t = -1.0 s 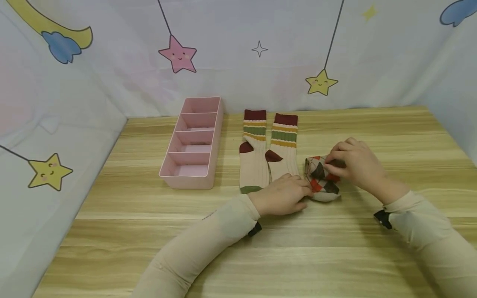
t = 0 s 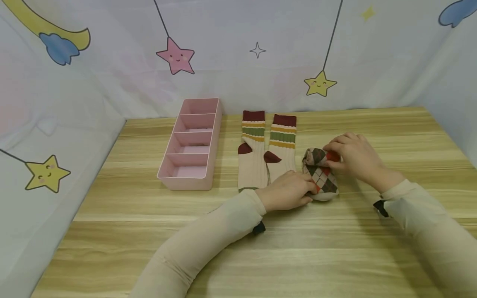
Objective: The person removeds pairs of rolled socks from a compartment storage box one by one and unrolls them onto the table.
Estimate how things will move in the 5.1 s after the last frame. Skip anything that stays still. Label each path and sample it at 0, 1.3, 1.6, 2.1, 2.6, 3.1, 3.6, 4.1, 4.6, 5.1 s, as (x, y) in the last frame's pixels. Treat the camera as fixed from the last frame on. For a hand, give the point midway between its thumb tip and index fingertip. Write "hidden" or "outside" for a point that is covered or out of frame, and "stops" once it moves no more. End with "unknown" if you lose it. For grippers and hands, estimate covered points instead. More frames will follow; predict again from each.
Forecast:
beige argyle sock: (320, 176) (319, 171) (318, 170) (319, 170) (318, 168) (319, 167) stops
right hand: (319, 157) (312, 143) (311, 145) (313, 142) (313, 137) (313, 134) (311, 134) (310, 137) (311, 135) (310, 128)

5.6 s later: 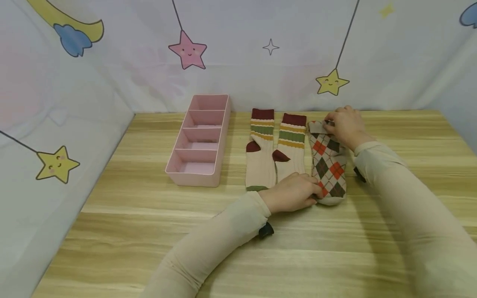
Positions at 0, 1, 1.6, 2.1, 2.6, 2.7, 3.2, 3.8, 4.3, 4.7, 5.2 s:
beige argyle sock: (329, 164) (328, 163) (328, 162) (327, 159) (328, 160) (329, 159) (328, 159) (328, 159) (328, 158) (330, 156) (343, 154)
left hand: (313, 200) (312, 202) (312, 203) (311, 203) (312, 203) (312, 204) (311, 203) (312, 199) (313, 196) (316, 194) (329, 193)
right hand: (320, 123) (316, 125) (320, 120) (317, 115) (316, 115) (316, 115) (319, 111) (322, 118) (322, 119) (324, 115) (336, 111)

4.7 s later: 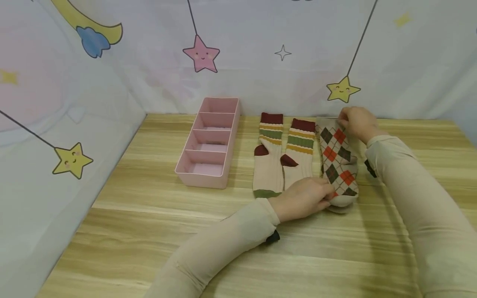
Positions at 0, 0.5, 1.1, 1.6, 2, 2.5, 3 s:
beige argyle sock: (339, 163) (352, 161) (376, 169) (376, 175) stops
left hand: (323, 200) (337, 200) (363, 211) (361, 215) (355, 216) (360, 219) (357, 216)
right hand: (334, 122) (347, 117) (366, 126) (367, 130) (364, 133) (368, 126) (367, 122)

